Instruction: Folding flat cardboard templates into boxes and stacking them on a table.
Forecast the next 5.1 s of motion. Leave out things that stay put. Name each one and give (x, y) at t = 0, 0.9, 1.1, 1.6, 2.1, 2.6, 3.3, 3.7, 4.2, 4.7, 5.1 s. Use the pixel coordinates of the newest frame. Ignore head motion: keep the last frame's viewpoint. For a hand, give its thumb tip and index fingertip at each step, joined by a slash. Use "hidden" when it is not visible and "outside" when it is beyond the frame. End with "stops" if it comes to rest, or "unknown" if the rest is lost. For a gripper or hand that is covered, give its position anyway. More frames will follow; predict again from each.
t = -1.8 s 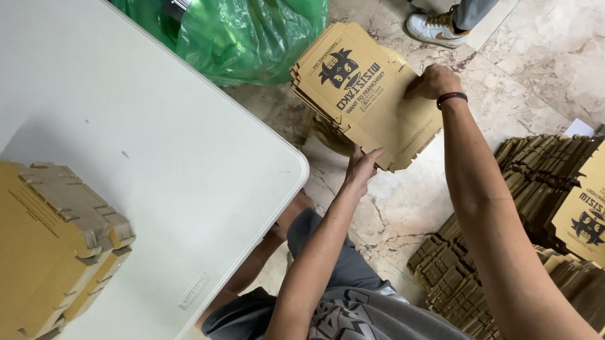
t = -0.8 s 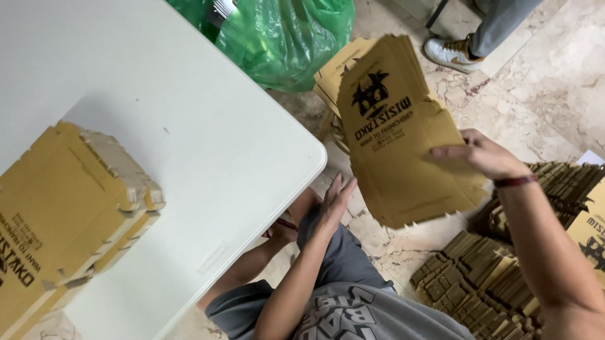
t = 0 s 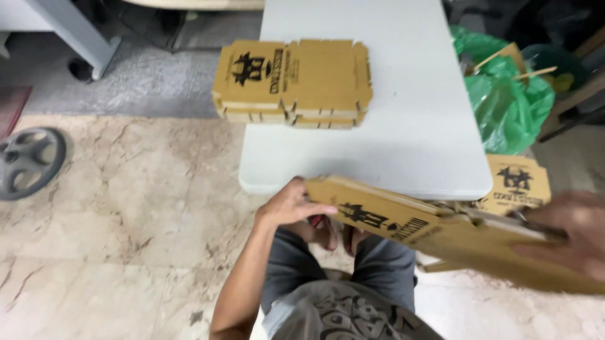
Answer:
bundle of flat printed cardboard box templates: (449, 236) (340, 134) (338, 141) (329, 132) (345, 137) (351, 134) (345, 133) (343, 136) (345, 130) (365, 173) (335, 277)
left hand: (337, 212)/(343, 188) (259, 146)/(241, 121) (260, 152)/(245, 127) (258, 139)/(228, 102) (274, 144)/(262, 129) (270, 144)/(257, 125) (263, 139)/(215, 94) (267, 158)/(258, 138) (275, 153)/(268, 142) (328, 230)/(305, 208) (279, 272)/(272, 286)
right hand: (516, 251)/(534, 243) (417, 132)/(442, 78) (417, 131)/(459, 85) (420, 116)/(438, 107) (430, 115)/(454, 80) (436, 107)/(449, 99) (432, 114)/(452, 104) (436, 116)/(439, 84) (420, 108)/(431, 115) (417, 158)/(429, 187) (383, 251)/(393, 256)

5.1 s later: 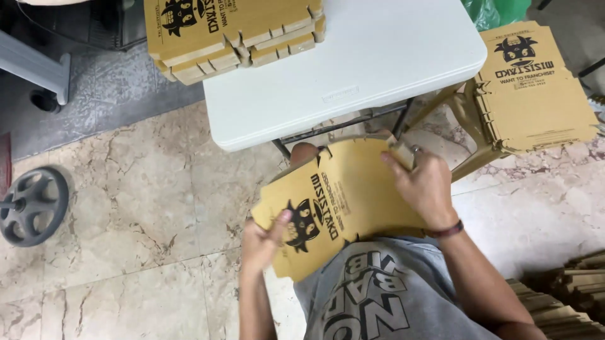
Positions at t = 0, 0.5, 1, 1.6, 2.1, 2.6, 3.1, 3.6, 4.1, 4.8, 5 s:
bundle of flat printed cardboard box templates: (340, 200) (351, 206) (346, 208) (348, 209) (340, 220) (350, 212) (343, 202) (353, 205) (355, 192) stops
left hand: (284, 214)/(282, 229) (288, 208)/(299, 199) (271, 223)/(274, 214) (305, 149)/(316, 163) (291, 156)/(301, 182) (279, 161)/(303, 179) (267, 162)/(289, 182) (285, 160)/(298, 184) (273, 164)/(287, 188) (272, 167)/(283, 194) (273, 168)/(284, 194)
right hand: (381, 156)/(395, 159) (338, 144)/(350, 152) (333, 159)/(362, 157) (311, 166)/(337, 156) (303, 180)/(323, 171) (298, 194)/(315, 182) (297, 193)/(303, 177) (325, 179)/(336, 150) (389, 183)/(386, 185) (386, 185)/(373, 185) (386, 185)/(371, 177)

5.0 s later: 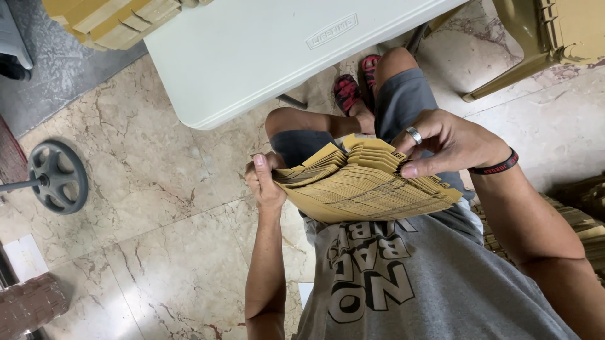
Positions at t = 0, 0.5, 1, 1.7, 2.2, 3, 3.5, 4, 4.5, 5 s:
bundle of flat printed cardboard box templates: (364, 182) (359, 177) (360, 178) (356, 176) (351, 175) (343, 173) (343, 172) (341, 172) stops
right hand: (404, 176)/(383, 165) (397, 198)/(368, 163) (392, 175)/(365, 146) (380, 173)/(356, 146) (374, 194)/(349, 161) (370, 199)/(343, 146) (359, 160)/(342, 141) (360, 199)/(335, 157) (347, 151)/(323, 149) (354, 195)/(328, 155)

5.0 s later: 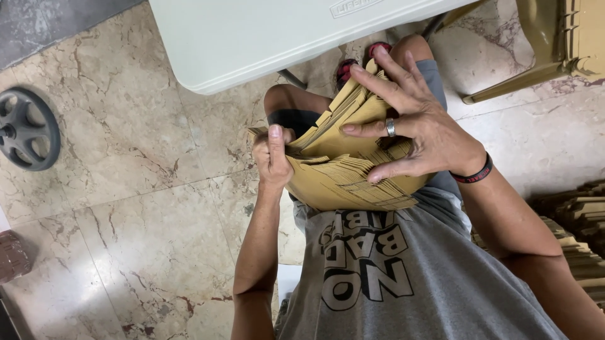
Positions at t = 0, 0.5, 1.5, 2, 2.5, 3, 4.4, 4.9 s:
bundle of flat printed cardboard box templates: (350, 153) (341, 155) (340, 156) (337, 156) (338, 156) (336, 155) (378, 152) (394, 149)
left hand: (274, 130)/(282, 158) (277, 127)/(278, 156) (280, 128)/(279, 157) (282, 126)/(282, 156) (282, 126)/(281, 156) (282, 124)/(287, 156) (428, 65)/(392, 91) (386, 66)/(373, 72)
right hand: (366, 181)/(345, 135) (364, 138)/(339, 131) (362, 162)/(346, 132) (358, 184)/(340, 139) (355, 176)/(340, 141) (359, 151)/(336, 141) (413, 130)/(422, 115) (434, 155)/(415, 150)

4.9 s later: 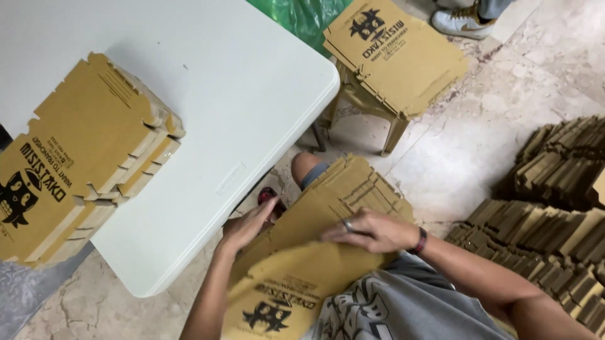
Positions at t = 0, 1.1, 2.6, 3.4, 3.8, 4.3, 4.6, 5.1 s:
bundle of flat printed cardboard box templates: (317, 246) (334, 237) (186, 155) (192, 146) (184, 136) (82, 130) (111, 138) (105, 142)
left hand: (276, 197)/(279, 198) (216, 287)/(228, 285) (47, 285)/(0, 286) (90, 273)/(49, 275) (58, 296)/(34, 281) outside outside (27, 284)/outside
right hand: (336, 238)/(324, 241) (440, 99)/(432, 108) (214, 111)/(216, 69) (234, 97)/(226, 88) (204, 88)/(239, 91) (74, 55)/(86, 44) (111, 76)/(123, 67) (145, 147)/(165, 116)

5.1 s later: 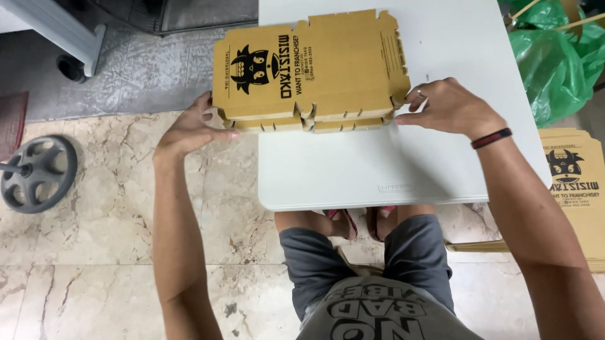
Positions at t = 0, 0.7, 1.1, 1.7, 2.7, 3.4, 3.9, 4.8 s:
bundle of flat printed cardboard box templates: (310, 68) (310, 62) (310, 62) (289, 76) stops
bundle of flat printed cardboard box templates: (575, 194) (575, 194) (575, 194) (575, 194) (576, 195) (582, 195) (573, 198) (591, 201)
left hand: (242, 136)/(208, 94) (248, 124)/(225, 101) (243, 127)/(229, 100) (300, 249)/(296, 242) (564, 236)/(530, 217) (577, 229)/(537, 211) (567, 231)/(533, 214) (564, 228)/(529, 212)
right hand: (390, 120)/(409, 107) (400, 111)/(409, 106) (397, 112)/(412, 117) (577, 266)/(563, 272) (592, 218)/outside (600, 220)/outside (585, 224)/outside outside

